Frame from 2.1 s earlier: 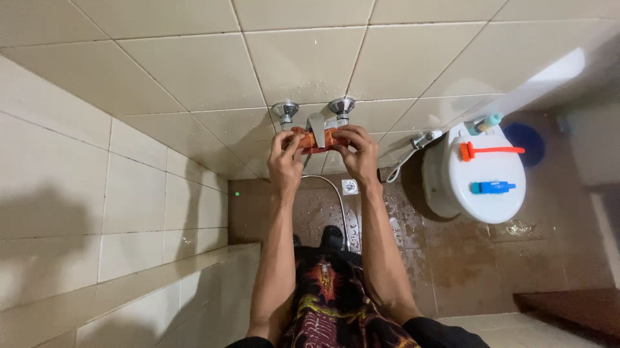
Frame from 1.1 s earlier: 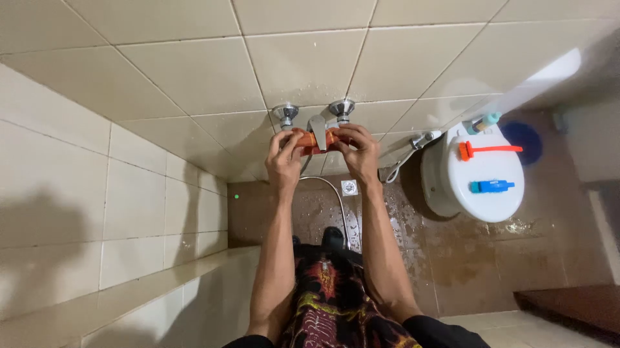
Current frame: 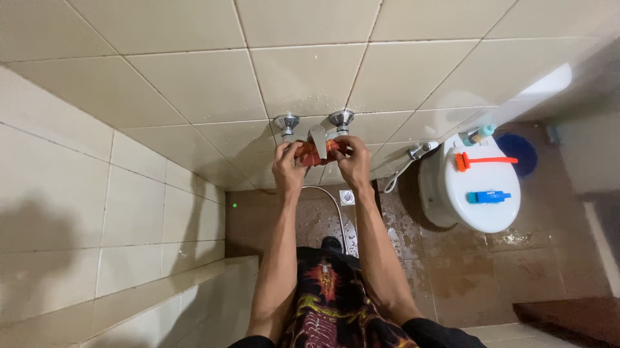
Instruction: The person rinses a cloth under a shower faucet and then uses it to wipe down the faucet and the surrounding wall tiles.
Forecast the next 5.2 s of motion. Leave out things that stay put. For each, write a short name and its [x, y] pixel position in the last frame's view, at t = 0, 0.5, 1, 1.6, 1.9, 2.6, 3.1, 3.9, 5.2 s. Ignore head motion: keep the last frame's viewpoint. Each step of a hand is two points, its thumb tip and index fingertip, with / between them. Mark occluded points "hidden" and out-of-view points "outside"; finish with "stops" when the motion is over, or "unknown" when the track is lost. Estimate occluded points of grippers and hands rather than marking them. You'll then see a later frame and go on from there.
orange-red cloth: [316, 154] [316, 147] [322, 157] [318, 152] [316, 154] [315, 158] [315, 157] [312, 155] [301, 140]
left hand: [301, 156]/[299, 143] [299, 153]/[298, 140] [305, 164]/[304, 150] [304, 156]/[299, 142] [304, 158]/[297, 143] [306, 159]/[297, 148] [297, 159]/[293, 145] [296, 153]/[286, 141] [287, 154]/[293, 127]
right hand: [335, 150]/[336, 138] [335, 149]/[339, 138] [343, 164]/[346, 155] [339, 152]/[343, 139] [336, 153]/[341, 140] [333, 155]/[340, 147] [332, 157]/[340, 146] [331, 157]/[336, 149] [305, 162]/[308, 156]

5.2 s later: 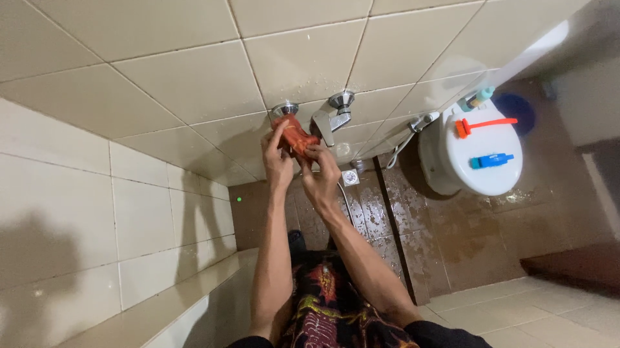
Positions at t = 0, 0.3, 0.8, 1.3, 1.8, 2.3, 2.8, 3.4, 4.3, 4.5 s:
orange-red cloth: [297, 135] [296, 142] [295, 146] [297, 132] [300, 127] [299, 123] [297, 126] [299, 127] [298, 124] [296, 123]
left hand: [284, 151]/[287, 123] [282, 151]/[280, 134] [284, 143]/[281, 134] [288, 129]/[287, 124] [293, 138]/[287, 124] [288, 145]/[289, 125] [287, 150]/[289, 128] [282, 148]/[287, 127] [289, 146]/[288, 128] [292, 148]/[286, 129]
right hand: [303, 157]/[306, 151] [308, 152]/[309, 144] [302, 162]/[302, 142] [305, 153]/[304, 128] [308, 159]/[303, 129] [302, 147]/[300, 123] [307, 157]/[298, 127] [306, 153]/[300, 126] [297, 146]/[296, 124] [297, 148]/[291, 125]

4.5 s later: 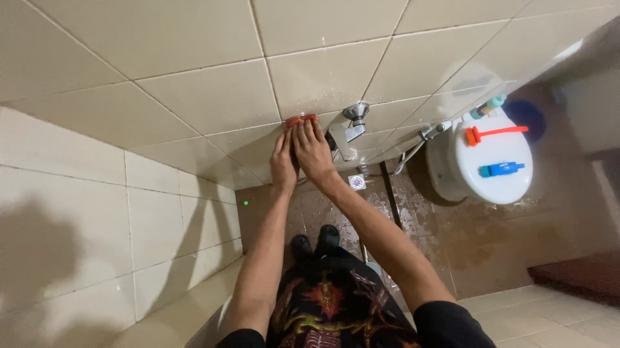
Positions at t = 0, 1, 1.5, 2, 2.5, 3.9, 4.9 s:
left hand: [297, 147]/[290, 128] [283, 137]/[288, 123] [294, 144]/[286, 127] [291, 143]/[284, 127] [291, 137]/[293, 118] [281, 143]/[280, 121] [281, 145]/[279, 123]
right hand: [301, 147]/[296, 124] [307, 142]/[309, 118] [299, 148]/[293, 122] [296, 149]/[288, 123] [310, 143]/[313, 118] [296, 142]/[296, 119] [296, 144]/[295, 120]

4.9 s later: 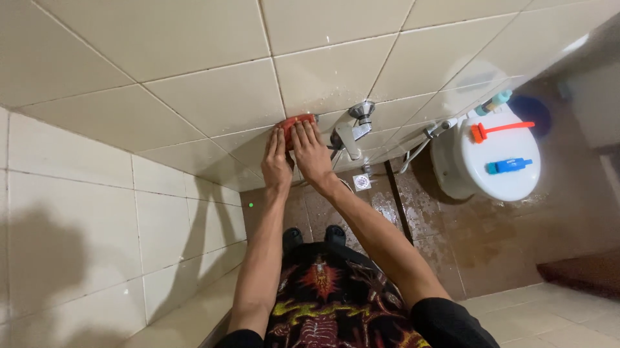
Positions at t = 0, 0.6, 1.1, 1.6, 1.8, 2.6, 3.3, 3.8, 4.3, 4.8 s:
orange-red cloth: [295, 125] [296, 122] [304, 125] [304, 124] [304, 124] [307, 129] [294, 121] [292, 118] [298, 120] [292, 109]
left hand: [282, 150]/[279, 128] [284, 143]/[281, 125] [291, 141]/[297, 126] [292, 144]/[295, 127] [288, 145]/[294, 126] [293, 147]/[294, 133] [285, 142]/[286, 123] [283, 135]/[286, 117] [286, 146]/[286, 125] [284, 132]/[278, 115]
right hand: [297, 149]/[295, 125] [300, 144]/[298, 120] [310, 146]/[312, 121] [315, 145]/[309, 122] [310, 146]/[308, 124] [310, 153]/[311, 130] [300, 145]/[297, 121] [299, 136]/[301, 114] [299, 144]/[297, 121] [293, 133]/[291, 108]

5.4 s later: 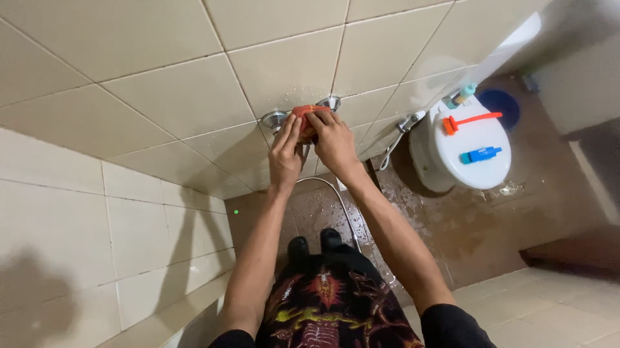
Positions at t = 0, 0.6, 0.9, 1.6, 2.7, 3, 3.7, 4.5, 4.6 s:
orange-red cloth: [307, 118] [298, 120] [296, 123] [298, 138] [299, 147] [295, 152] [300, 153] stops
left hand: [300, 140]/[300, 119] [295, 144]/[286, 121] [292, 151]/[288, 131] [281, 160]/[285, 143] [287, 163]/[288, 146] [291, 160]/[285, 148] [294, 164]/[289, 145] stops
right hand: [318, 135]/[308, 113] [303, 139]/[295, 119] [300, 143]/[298, 128] [301, 159]/[296, 140] [307, 166]/[304, 150] [302, 172]/[303, 154] [304, 164]/[304, 150] [311, 161]/[307, 152] [312, 162]/[307, 152]

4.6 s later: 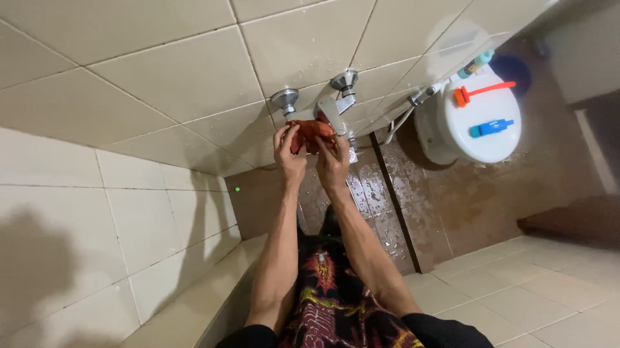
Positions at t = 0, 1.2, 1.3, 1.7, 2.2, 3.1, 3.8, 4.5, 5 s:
orange-red cloth: [309, 133] [306, 135] [305, 135] [303, 136] [304, 137] [305, 140] [308, 150] [302, 145] [300, 140]
left hand: [303, 144]/[297, 125] [296, 151]/[296, 131] [297, 150]/[296, 130] [299, 149]/[297, 132] [293, 149]/[295, 133] [297, 153]/[295, 136] [300, 161]/[299, 143] [292, 155]/[294, 139] [291, 148]/[291, 133]
right hand: [322, 146]/[317, 135] [318, 151]/[313, 137] [319, 151]/[314, 137] [319, 154]/[313, 139] [314, 153]/[309, 141] [318, 156]/[312, 144] [317, 158]/[314, 152] [308, 161]/[305, 151] [311, 158]/[307, 147]

